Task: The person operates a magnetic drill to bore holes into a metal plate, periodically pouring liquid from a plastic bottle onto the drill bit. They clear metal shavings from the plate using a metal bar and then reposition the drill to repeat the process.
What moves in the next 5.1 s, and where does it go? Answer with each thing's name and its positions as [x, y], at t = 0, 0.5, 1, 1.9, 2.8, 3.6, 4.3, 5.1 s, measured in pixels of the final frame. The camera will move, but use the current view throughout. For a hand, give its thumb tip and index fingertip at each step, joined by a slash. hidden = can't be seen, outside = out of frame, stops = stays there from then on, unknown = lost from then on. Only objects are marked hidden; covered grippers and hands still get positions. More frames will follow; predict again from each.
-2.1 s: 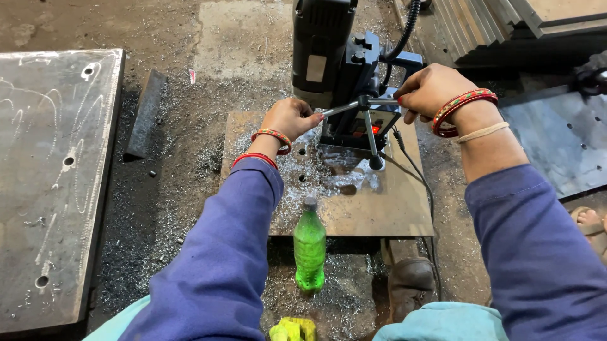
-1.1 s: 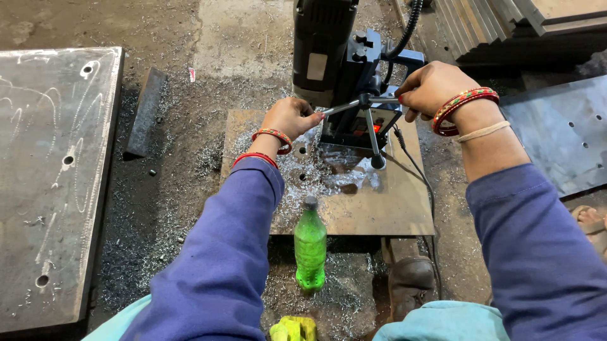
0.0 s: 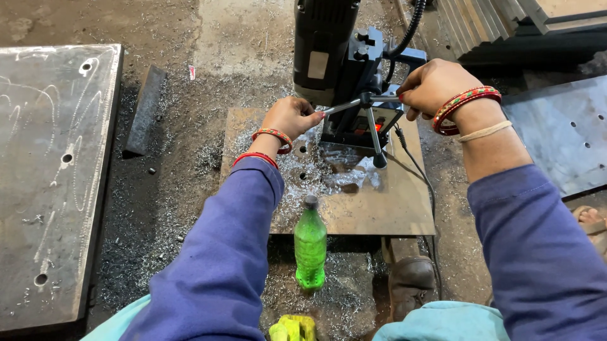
green plastic bottle: [310, 246] [310, 246] [310, 246] [307, 245] [313, 219] [314, 218] [311, 222] [304, 248]
right hand: [405, 94]/[402, 98] [401, 89]/[412, 88] [381, 150]/[394, 130] [296, 266]/[311, 251] [306, 227]/[319, 228] [307, 225]/[321, 228] [297, 239]/[329, 227] [295, 267]/[315, 248]

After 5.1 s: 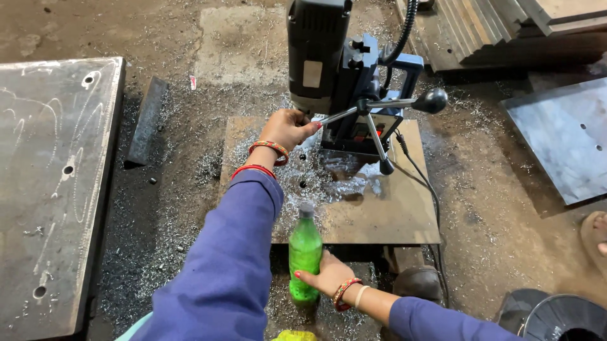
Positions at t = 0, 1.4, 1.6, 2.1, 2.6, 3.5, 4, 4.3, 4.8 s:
right hand: [297, 274]/[317, 255] [400, 99]/[406, 100] [401, 100]/[402, 101] [400, 100]/[402, 102] [398, 98]/[403, 101] [395, 101]/[401, 102] [394, 100]/[400, 99] stops

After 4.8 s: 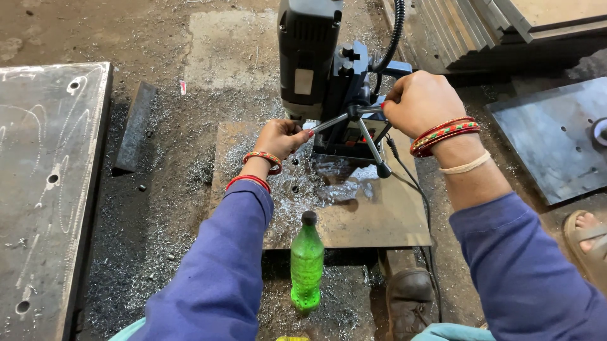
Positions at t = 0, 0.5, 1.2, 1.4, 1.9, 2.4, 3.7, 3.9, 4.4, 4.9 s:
green plastic bottle: [307, 262] [307, 262] [307, 262] [307, 262] [307, 262] [307, 262] [307, 262] [307, 262] [308, 260] [311, 248]
three-spoke drill feed handle: [354, 112] [354, 112] [354, 112] [354, 112] [354, 112] [354, 112] [359, 112] [365, 118] stops
left hand: [311, 133]/[304, 140] [311, 133]/[305, 140] [312, 133]/[306, 138] [312, 133]/[306, 138] [312, 134]/[307, 139] [312, 134]/[305, 140] [291, 141]/[272, 139] [272, 223]/[256, 223] [326, 283]/[292, 265] [329, 260]/[301, 259]
right hand: [388, 105]/[393, 103] [388, 105]/[395, 102] [388, 104]/[393, 102] [387, 104]/[393, 101] [388, 103]/[394, 100] [386, 102]/[392, 99] [411, 49]/[401, 91] stops

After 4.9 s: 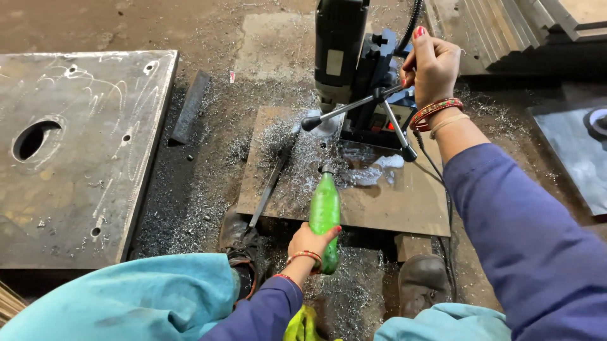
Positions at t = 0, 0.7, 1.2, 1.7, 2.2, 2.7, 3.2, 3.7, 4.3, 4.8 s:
green plastic bottle: [324, 218] [323, 209] [323, 208] [322, 209] [331, 205] [335, 200] stops
left hand: [340, 229]/[315, 230] [334, 217]/[313, 219] [334, 216]/[313, 220] [335, 218]/[313, 220] [348, 214]/[320, 219] [347, 211]/[318, 205] [456, 239]/[472, 229] [403, 215]/[410, 209] [347, 181]/[345, 179] [429, 269]/[432, 260]

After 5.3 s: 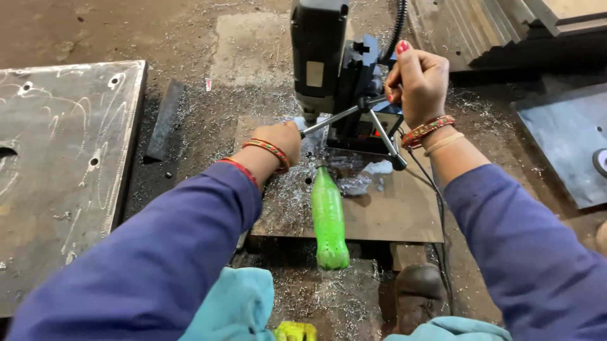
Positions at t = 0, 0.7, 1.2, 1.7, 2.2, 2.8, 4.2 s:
right hand: [403, 46]/[395, 83] [436, 89]/[413, 115] [390, 130]/[389, 156] [385, 128]/[394, 157] stops

